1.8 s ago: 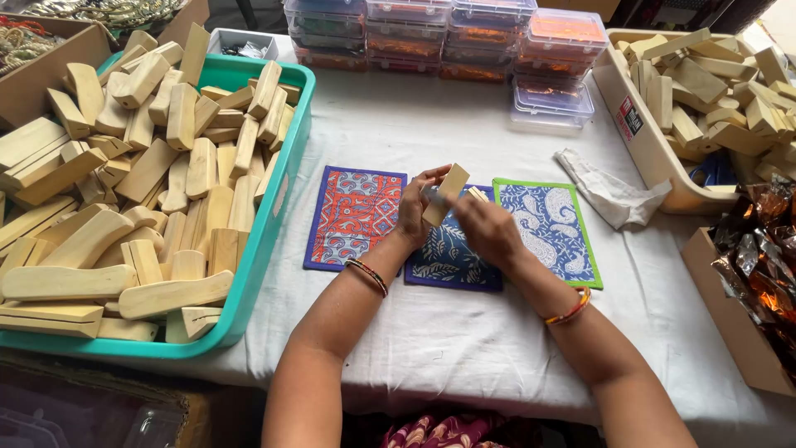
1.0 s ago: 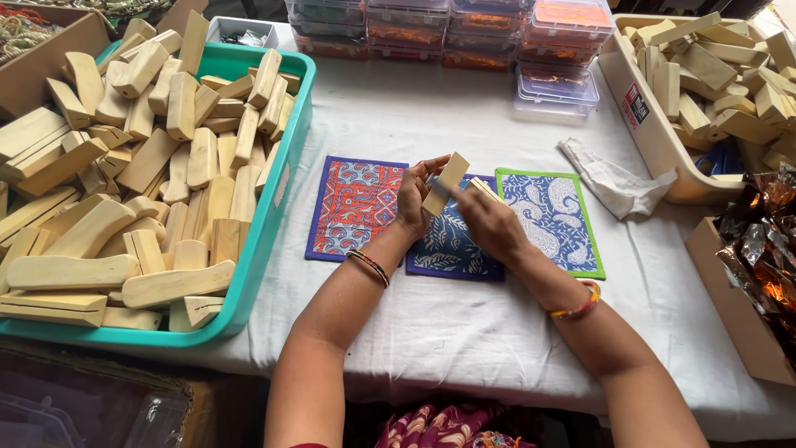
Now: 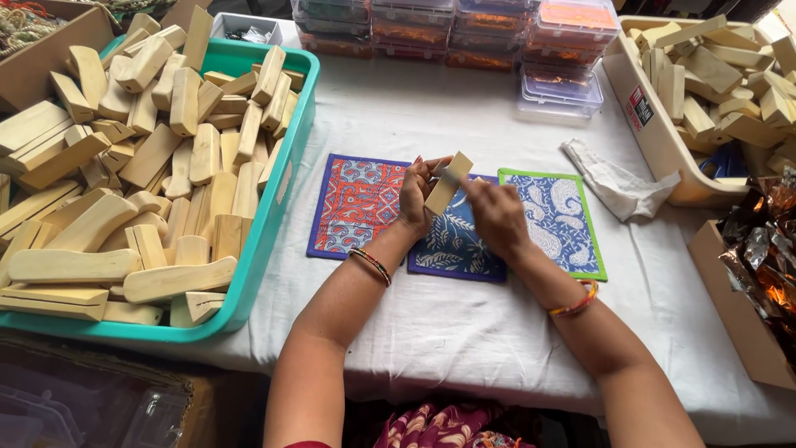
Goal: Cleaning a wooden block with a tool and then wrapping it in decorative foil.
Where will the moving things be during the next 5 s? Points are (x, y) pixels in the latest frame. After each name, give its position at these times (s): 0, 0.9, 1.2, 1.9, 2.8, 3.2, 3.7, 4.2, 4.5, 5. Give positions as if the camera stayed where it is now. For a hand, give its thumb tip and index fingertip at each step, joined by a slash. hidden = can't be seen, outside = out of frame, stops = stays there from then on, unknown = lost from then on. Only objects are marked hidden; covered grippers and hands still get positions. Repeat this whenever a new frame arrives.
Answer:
flat metal file: (458, 179) (432, 209) (476, 163) (449, 190) (451, 195) (437, 201) (445, 199) (460, 187) stops
left hand: (417, 160)/(451, 157) (407, 156)/(450, 162) (421, 157)/(450, 160) (443, 169)/(453, 155) (443, 167)/(453, 157) (439, 163)/(451, 156) (438, 165)/(448, 155) stops
right hand: (471, 195)/(462, 178) (451, 222)/(438, 206) (482, 188)/(479, 164) (465, 204)/(453, 191) (461, 208)/(458, 188) (452, 223)/(439, 206) (454, 215)/(456, 197) (462, 204)/(467, 189) (472, 191)/(481, 182) (471, 194)/(479, 186)

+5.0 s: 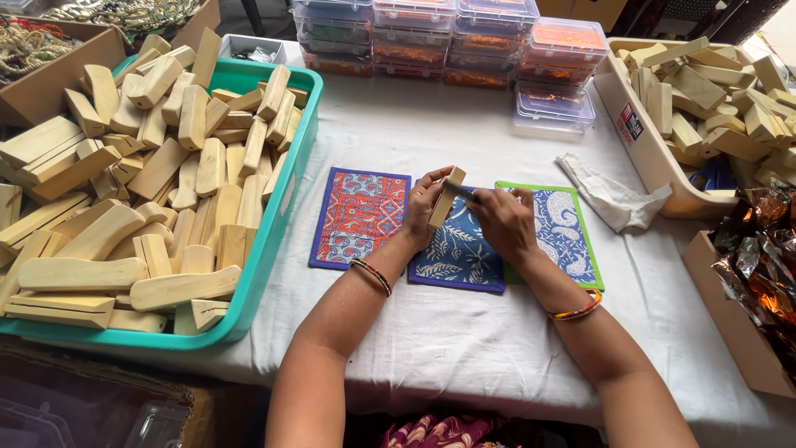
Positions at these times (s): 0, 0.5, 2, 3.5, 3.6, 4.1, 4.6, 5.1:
flat metal file: (461, 192) (456, 206) (445, 218) (470, 185) (458, 206) (449, 214) (463, 202) (465, 190)
right hand: (470, 205)/(478, 197) (465, 214)/(471, 206) (455, 228)/(462, 217) (475, 198)/(482, 196) (466, 215)/(474, 211) (461, 224)/(468, 215) (471, 214)/(478, 209) (470, 204)/(478, 196)

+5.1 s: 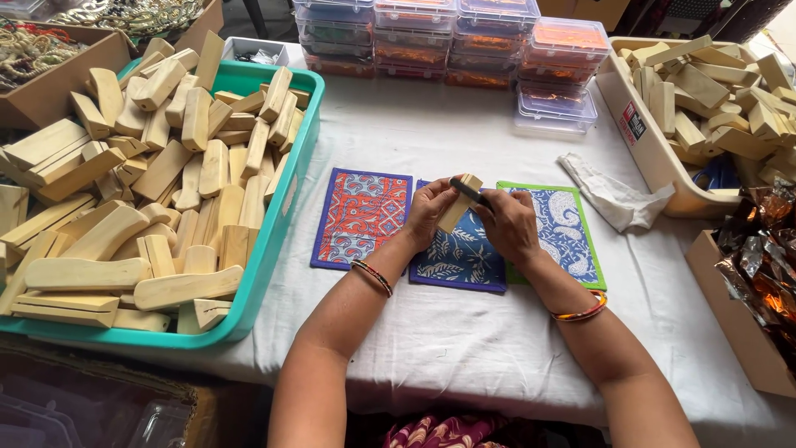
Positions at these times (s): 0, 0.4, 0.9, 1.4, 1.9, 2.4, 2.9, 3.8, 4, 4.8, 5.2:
flat metal file: (469, 192) (465, 199) (470, 190) (476, 185) (456, 204) (448, 216) (457, 211) (454, 213) (465, 201) (470, 195) (471, 196)
left hand: (456, 188)/(465, 179) (456, 186)/(467, 183) (451, 183)/(464, 166) (446, 178)/(459, 166) (443, 176)/(456, 165) (448, 179)/(461, 167) (449, 181)/(461, 169) (445, 177)/(458, 168) (446, 177)/(459, 168) (445, 183)/(458, 177) (450, 184)/(464, 174)
right hand: (474, 206)/(481, 197) (472, 211)/(479, 204) (477, 204)/(484, 200) (481, 199)/(486, 195) (462, 222)/(470, 209) (458, 226)/(466, 218) (463, 219)/(470, 216) (464, 224)/(472, 217) (471, 213)/(477, 209) stops

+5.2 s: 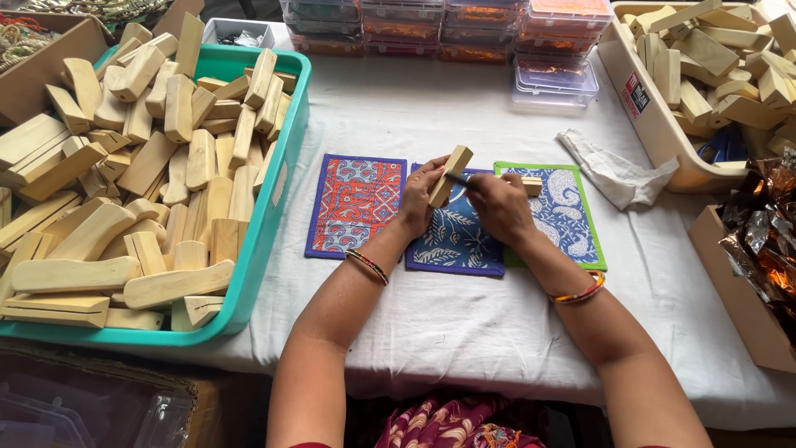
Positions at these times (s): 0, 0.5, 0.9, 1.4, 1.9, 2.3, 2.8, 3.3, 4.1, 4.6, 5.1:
flat metal file: (461, 180) (466, 169) (440, 202) (443, 199) (449, 190) (468, 163) (475, 159) (468, 165) (447, 192) (458, 177) (453, 189)
right hand: (464, 193)/(469, 186) (470, 183)/(473, 183) (451, 214)/(459, 203) (451, 210)/(459, 200) (457, 203)/(466, 204) (472, 179)/(478, 176) (477, 175)/(483, 176) (472, 180)/(480, 179) (455, 203)/(465, 200) (463, 193)/(470, 192) (461, 199)/(468, 198)

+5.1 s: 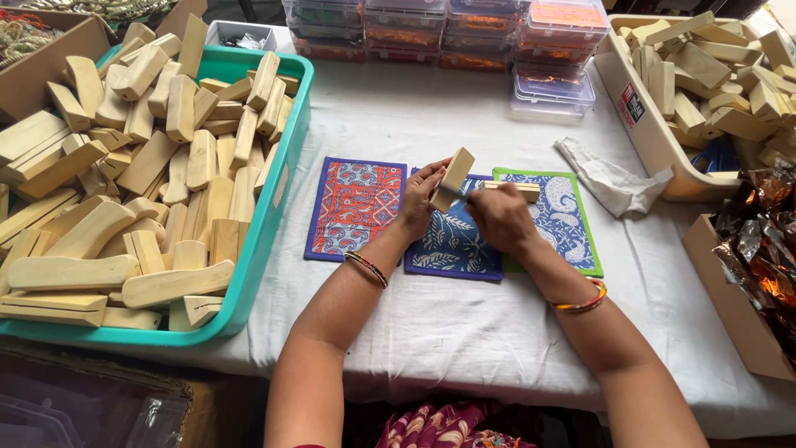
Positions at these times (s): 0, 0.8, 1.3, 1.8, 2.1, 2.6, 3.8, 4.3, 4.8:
pale wooden block: (451, 179) (456, 206) (456, 206) (456, 206) (456, 206) (446, 177) (447, 181) (450, 179) (445, 174)
flat metal file: (456, 194) (449, 195) (446, 204) (450, 196) (470, 174) (492, 160) (448, 196) (460, 178) (448, 199)
left hand: (441, 168)/(453, 158) (475, 347)/(551, 351) outside outside/(519, 447) (523, 305)/(527, 289) (452, 191)/(439, 173) (433, 171)/(453, 161) (436, 171)/(455, 162) (437, 171)/(448, 164)
right hand: (465, 205)/(472, 204) (461, 212)/(467, 206) (459, 221)/(465, 216) (462, 211)/(472, 214) (476, 193)/(482, 191) (490, 180)/(492, 167) (455, 209)/(463, 206) (464, 194)/(469, 193) (457, 213)/(461, 201)

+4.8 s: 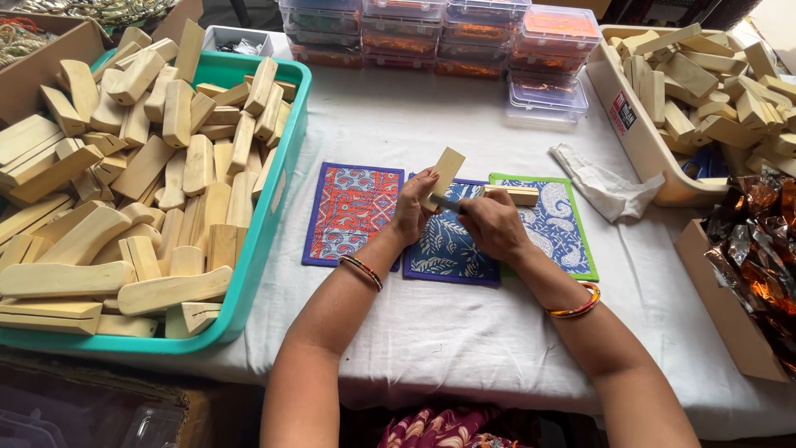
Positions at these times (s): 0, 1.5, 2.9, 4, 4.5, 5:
flat metal file: (446, 203) (468, 171) (462, 178) (462, 181) (444, 201) (438, 212)
left hand: (435, 176)/(446, 168) (432, 173)/(445, 174) (433, 179)/(447, 160) (441, 195)/(449, 170) (435, 173)/(454, 173) (437, 175)/(451, 162)
right hand: (456, 217)/(459, 206) (471, 188)/(477, 188) (466, 194)/(470, 194) (470, 198)/(474, 195) (455, 213)/(465, 207) (450, 216)/(458, 211)

